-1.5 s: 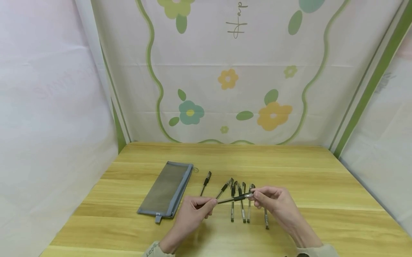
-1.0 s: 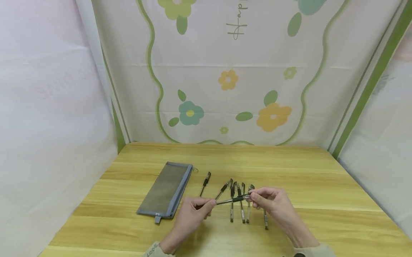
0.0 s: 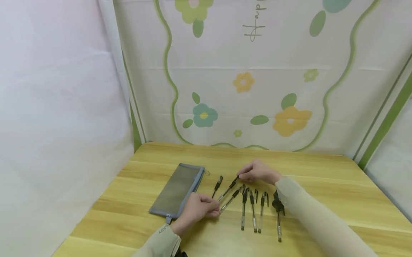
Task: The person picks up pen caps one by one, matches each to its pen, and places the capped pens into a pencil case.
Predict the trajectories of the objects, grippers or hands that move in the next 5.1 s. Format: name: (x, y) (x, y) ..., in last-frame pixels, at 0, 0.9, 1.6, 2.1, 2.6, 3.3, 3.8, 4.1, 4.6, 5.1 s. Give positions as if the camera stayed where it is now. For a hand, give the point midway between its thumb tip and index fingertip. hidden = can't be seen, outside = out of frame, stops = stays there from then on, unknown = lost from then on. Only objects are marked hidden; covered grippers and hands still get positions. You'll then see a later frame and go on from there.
clear pen cap with black clip: (243, 188) (243, 188) (243, 188) (243, 188) (243, 188) (245, 187) (245, 189) (244, 187) (256, 172) (266, 186)
left hand: (218, 207) (218, 202) (230, 205) (233, 209) (231, 211) (222, 207) stops
right hand: (240, 177) (240, 178) (249, 182) (248, 183) (249, 184) (246, 185) (245, 188) (245, 187) (260, 174) (272, 188)

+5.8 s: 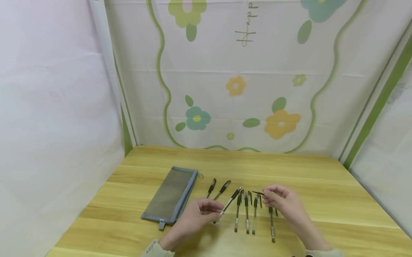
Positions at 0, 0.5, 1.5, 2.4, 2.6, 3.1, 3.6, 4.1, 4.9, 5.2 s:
black gel pen: (229, 204) (233, 206) (236, 207) (232, 199) (232, 200) (232, 200) (233, 201) (233, 201) (235, 191) (232, 193)
clear pen cap with black clip: (259, 193) (258, 196) (255, 199) (251, 197) (251, 200) (251, 201) (251, 201) (252, 200) (250, 181) (244, 181)
left hand: (222, 215) (222, 218) (222, 214) (213, 201) (213, 201) (212, 201) (213, 203) (213, 203) (220, 207) (221, 210)
right hand: (266, 194) (265, 194) (259, 199) (258, 201) (259, 202) (258, 203) (258, 204) (258, 202) (255, 180) (248, 179)

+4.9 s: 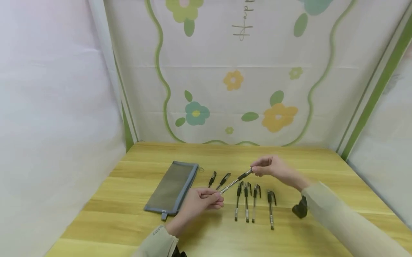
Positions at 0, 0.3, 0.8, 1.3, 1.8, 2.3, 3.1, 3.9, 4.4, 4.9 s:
black gel pen: (234, 182) (232, 184) (228, 190) stops
black gel pen: (238, 202) (238, 202) (238, 202) (238, 202) (238, 202) (238, 200) (235, 198) (228, 194) stops
clear pen cap with black clip: (248, 172) (243, 172) (235, 178) stops
left hand: (220, 197) (221, 200) (222, 206) (222, 205) (234, 206) (240, 207) (232, 211) (222, 204) stops
right hand: (254, 171) (247, 171) (237, 174) (235, 175) (251, 166) (256, 178) (249, 180) (245, 183) (246, 184) (248, 186)

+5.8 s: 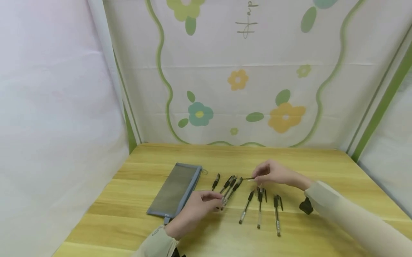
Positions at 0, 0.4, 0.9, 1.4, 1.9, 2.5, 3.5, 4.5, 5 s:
black gel pen: (230, 194) (224, 192) (232, 199) (235, 203) (236, 206) (240, 203) (238, 199) stops
clear pen cap with black clip: (249, 179) (270, 178) (270, 187) (263, 188) (259, 193) (259, 197) (257, 197) (255, 200) (255, 200)
left hand: (222, 202) (220, 202) (223, 209) (224, 213) (225, 216) (224, 209) (217, 201) stops
right hand: (256, 181) (277, 180) (278, 190) (271, 192) (266, 194) (264, 197) (264, 200) (262, 204) (261, 203)

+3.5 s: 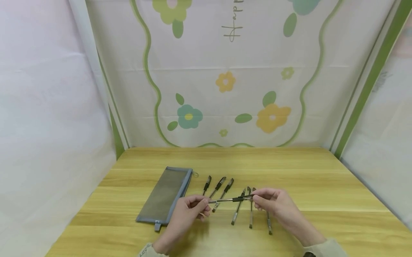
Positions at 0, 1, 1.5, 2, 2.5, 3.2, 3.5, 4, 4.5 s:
black gel pen: (230, 200) (228, 201) (228, 202) (227, 201) (228, 202) (233, 191) (231, 190) (235, 192) (235, 194)
clear pen cap with black clip: (248, 197) (246, 200) (246, 200) (245, 200) (246, 199) (248, 180) (241, 176) (242, 179) (241, 181)
left hand: (209, 204) (206, 203) (207, 204) (206, 203) (207, 204) (220, 206) (223, 210) (227, 211) (227, 212)
right hand: (255, 200) (253, 203) (252, 203) (250, 203) (252, 203) (253, 181) (245, 176) (246, 178) (244, 181)

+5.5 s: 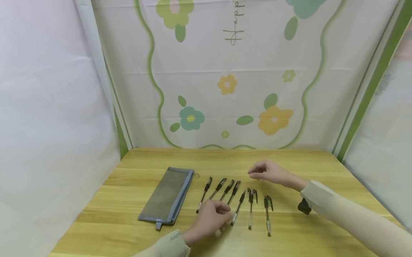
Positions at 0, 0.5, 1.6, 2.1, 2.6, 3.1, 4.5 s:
black gel pen: (238, 208) (239, 207) (239, 207) (234, 206) (227, 201) (226, 201) (220, 187)
clear pen cap with black clip: (249, 193) (249, 193) (249, 193) (249, 193) (253, 192) (251, 194) (259, 184)
left hand: (233, 216) (236, 218) (231, 220) (225, 218) (218, 212) (219, 213) (215, 204)
right hand: (251, 176) (259, 182) (259, 187) (257, 185) (252, 193) (252, 192) (267, 188)

